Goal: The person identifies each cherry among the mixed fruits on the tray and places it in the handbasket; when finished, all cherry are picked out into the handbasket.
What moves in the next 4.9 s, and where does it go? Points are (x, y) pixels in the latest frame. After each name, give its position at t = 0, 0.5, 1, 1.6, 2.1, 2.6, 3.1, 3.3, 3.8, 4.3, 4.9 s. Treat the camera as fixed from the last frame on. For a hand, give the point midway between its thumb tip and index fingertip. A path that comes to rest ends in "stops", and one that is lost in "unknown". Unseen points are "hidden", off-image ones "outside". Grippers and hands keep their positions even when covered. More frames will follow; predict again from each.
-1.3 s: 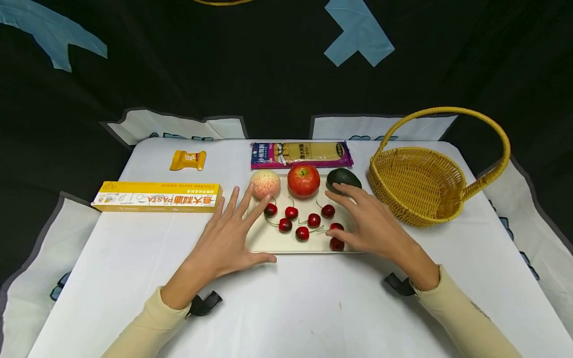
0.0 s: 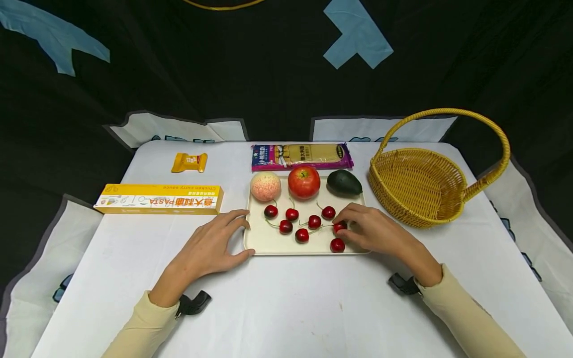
red cherry: (340, 227) (361, 198) (382, 182) (392, 178) stops
red cherry: (338, 245) (338, 245) (338, 245) (338, 245) (338, 245) (338, 245) (338, 245) (338, 245) (338, 245) (336, 245) (351, 224)
right hand: (330, 229) (352, 201) (373, 183) (382, 178) (384, 178) (386, 175) (373, 185) (362, 196) (335, 231) (327, 245) (341, 227)

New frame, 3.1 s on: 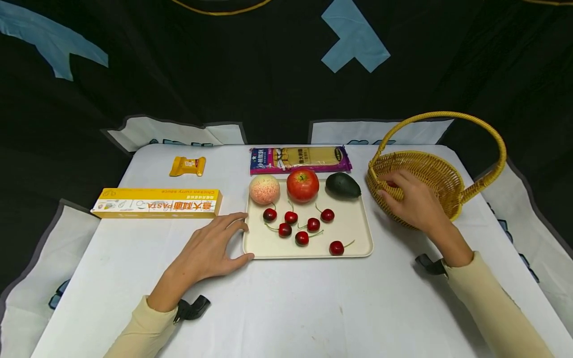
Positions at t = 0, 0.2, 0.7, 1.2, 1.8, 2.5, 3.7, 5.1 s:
red cherry: (336, 248) (336, 248) (336, 248) (336, 248) (350, 227) (394, 191) (409, 181) hidden
right hand: (372, 187) (360, 199) (334, 234) (327, 247) (340, 230) (385, 194) (400, 182) (378, 185)

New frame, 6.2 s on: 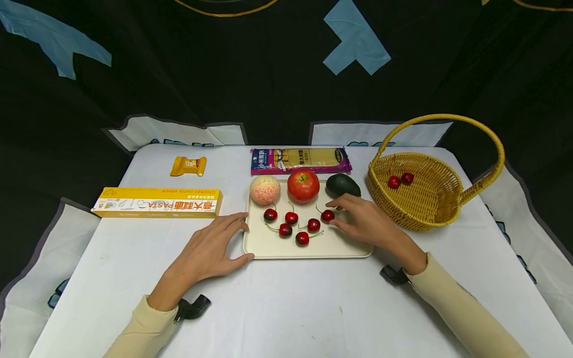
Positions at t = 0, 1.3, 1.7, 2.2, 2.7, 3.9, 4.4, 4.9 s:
red cherry: (328, 216) (352, 200) (375, 189) (403, 182) (410, 184) stops
right hand: (322, 216) (343, 204) (366, 192) (394, 185) (401, 186) (398, 185) (380, 183) (348, 197)

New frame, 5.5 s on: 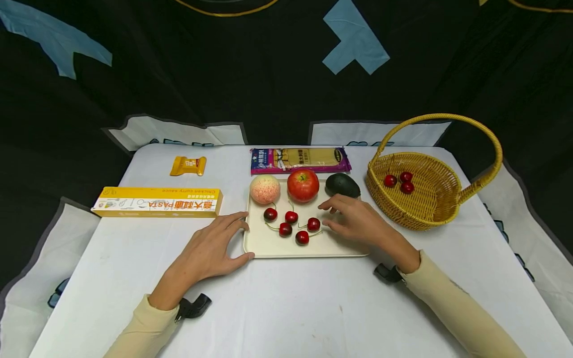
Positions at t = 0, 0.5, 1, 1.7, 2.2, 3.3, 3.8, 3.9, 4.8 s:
red cherry: (313, 225) (313, 224) (320, 217) (359, 193) (387, 184) (398, 189) stops
right hand: (315, 216) (304, 225) (311, 219) (349, 195) (377, 186) (388, 190) (389, 190) (389, 189) (370, 182)

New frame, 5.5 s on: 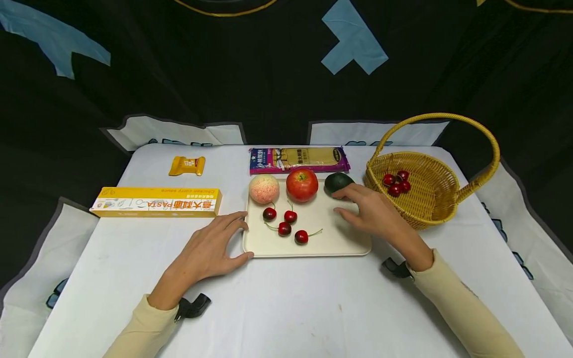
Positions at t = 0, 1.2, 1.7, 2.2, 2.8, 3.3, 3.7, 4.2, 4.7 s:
red cherry: (301, 237) (302, 238) (316, 228) (348, 200) (382, 187) (400, 185) (405, 187) (407, 190) (406, 192)
right hand: (327, 205) (294, 241) (308, 230) (339, 204) (372, 190) (390, 187) (395, 188) stops

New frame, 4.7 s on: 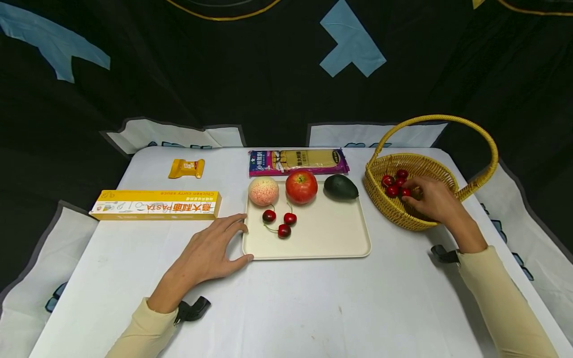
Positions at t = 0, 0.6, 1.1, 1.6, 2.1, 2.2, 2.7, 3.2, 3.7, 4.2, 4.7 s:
red cherry: (284, 232) (284, 232) (284, 232) (284, 232) (284, 232) (284, 232) (284, 232) (284, 232) (286, 236) (303, 226) (338, 204)
right hand: (395, 194) (392, 189) (376, 187) (347, 196) (316, 213) (312, 217) (291, 230) (277, 236) (279, 240) (294, 229) (331, 206)

